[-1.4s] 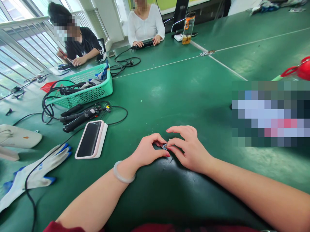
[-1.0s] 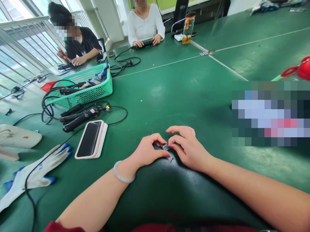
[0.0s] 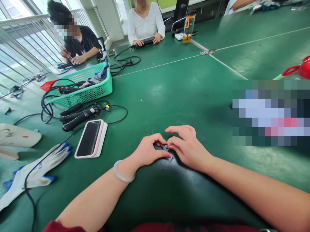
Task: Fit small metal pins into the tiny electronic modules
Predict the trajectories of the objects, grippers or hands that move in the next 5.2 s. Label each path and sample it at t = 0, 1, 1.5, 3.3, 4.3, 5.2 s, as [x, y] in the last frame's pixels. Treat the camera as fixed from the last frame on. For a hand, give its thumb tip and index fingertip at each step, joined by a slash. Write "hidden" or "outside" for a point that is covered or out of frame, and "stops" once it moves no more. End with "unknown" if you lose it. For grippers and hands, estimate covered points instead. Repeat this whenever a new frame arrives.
tiny grey electronic module: [165, 147] [165, 140] [164, 142] hidden hidden [160, 137]
small flat metal pin: hidden hidden hidden hidden [152, 141] [166, 147]
left hand: [171, 156]/[165, 146] [169, 147]/[163, 139] [170, 151]/[164, 142] [118, 130]/[120, 129] [151, 130]/[156, 126] [160, 139]/[165, 135]
right hand: [171, 143]/[170, 147] [174, 136]/[176, 140] [168, 139]/[169, 143] [175, 138]/[175, 140] [171, 142]/[169, 138] [169, 141]/[166, 143]

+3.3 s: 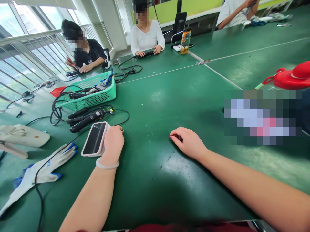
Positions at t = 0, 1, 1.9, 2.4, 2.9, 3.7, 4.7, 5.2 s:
small flat metal pin: hidden [151, 139] [163, 143] stops
left hand: [122, 130]/[123, 130] [150, 130]/[155, 127] [158, 137]/[162, 135] [164, 145]/[167, 136] [163, 143]/[166, 135] [162, 144]/[166, 136] [157, 141]/[158, 136] [157, 141]/[159, 137]
right hand: [171, 136]/[171, 139] [168, 141]/[166, 137] [166, 139]/[163, 141] [166, 138]/[164, 141] [166, 140]/[164, 142] [166, 139]/[163, 142] [168, 139]/[169, 142] [165, 144]/[167, 146]

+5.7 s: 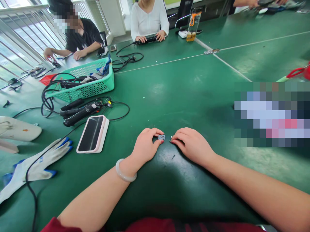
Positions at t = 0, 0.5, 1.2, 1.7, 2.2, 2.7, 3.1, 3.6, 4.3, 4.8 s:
tiny grey electronic module: [161, 137] [161, 137] [162, 138] [162, 138] [162, 138] [167, 143] [167, 144] [167, 145] [160, 132] [164, 136]
right hand: [172, 140]/[173, 142] [172, 143]/[171, 142] [171, 141]/[174, 142] [173, 141]/[174, 143] [174, 139]/[174, 142] [171, 141]/[170, 145] [170, 143]/[170, 146] [171, 144]/[170, 147] [164, 148]/[162, 145] [172, 139]/[170, 140]

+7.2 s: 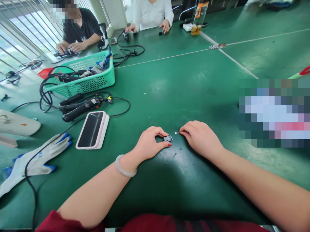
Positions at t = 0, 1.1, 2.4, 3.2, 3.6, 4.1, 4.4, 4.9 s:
tiny grey electronic module: [168, 139] [167, 138] hidden [143, 124] [151, 128] [163, 133] [163, 133] [170, 135]
small metal pin: [176, 133] [171, 136] hidden hidden [166, 138] stops
left hand: [171, 145]/[167, 138] [171, 144]/[167, 137] [120, 124]/[123, 123] [149, 123]/[153, 119] [157, 125]/[164, 128] [164, 133]/[171, 133] [166, 134]/[169, 132] [170, 140]/[176, 134]
right hand: [182, 131]/[182, 134] [174, 137]/[172, 137] [181, 130]/[180, 134] [173, 140]/[171, 138] [170, 141]/[166, 136] [175, 136]/[172, 138] [175, 137]/[174, 136] [175, 136]/[173, 138]

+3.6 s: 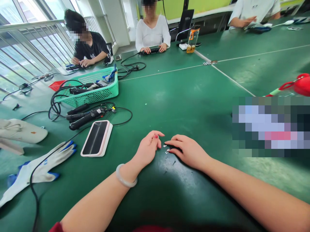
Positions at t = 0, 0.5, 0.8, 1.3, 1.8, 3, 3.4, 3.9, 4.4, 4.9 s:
tiny grey electronic module: [152, 136] [162, 141] [162, 141] [169, 143] [169, 144] [157, 135] [160, 139] [163, 142] [165, 146] [160, 141]
left hand: [157, 134]/[163, 137] [163, 141]/[169, 141] [165, 142]/[168, 140] [168, 147]/[174, 142] [168, 147]/[173, 136] [159, 139]/[161, 133] [162, 142]/[165, 135] [164, 144]/[165, 138] [170, 152]/[166, 146] [163, 145]/[159, 141]
right hand: [169, 149]/[165, 144] [173, 143]/[170, 146] [173, 144]/[173, 143] [173, 144]/[171, 146] [173, 144]/[172, 147] [169, 147]/[163, 145] [168, 146]/[168, 148] [167, 147]/[170, 148] [170, 145]/[169, 148] [167, 152]/[167, 151]

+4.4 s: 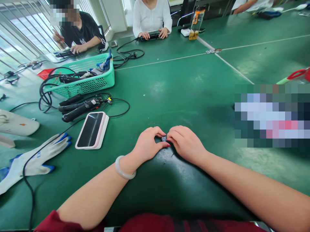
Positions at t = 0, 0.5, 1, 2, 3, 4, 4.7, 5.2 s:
tiny grey electronic module: [164, 138] [158, 133] [159, 133] [163, 139] [161, 133] [163, 138] stops
left hand: [168, 144]/[164, 138] [161, 137]/[157, 133] [161, 137]/[157, 133] [167, 145]/[163, 139] [164, 138]/[158, 132] [168, 145]/[160, 138] stops
right hand: [169, 137]/[168, 140] [165, 144]/[165, 144] [171, 136]/[171, 140] [169, 138]/[167, 140] [165, 148]/[165, 149] [172, 139]/[168, 137] [173, 137]/[173, 142] [169, 141]/[171, 142]

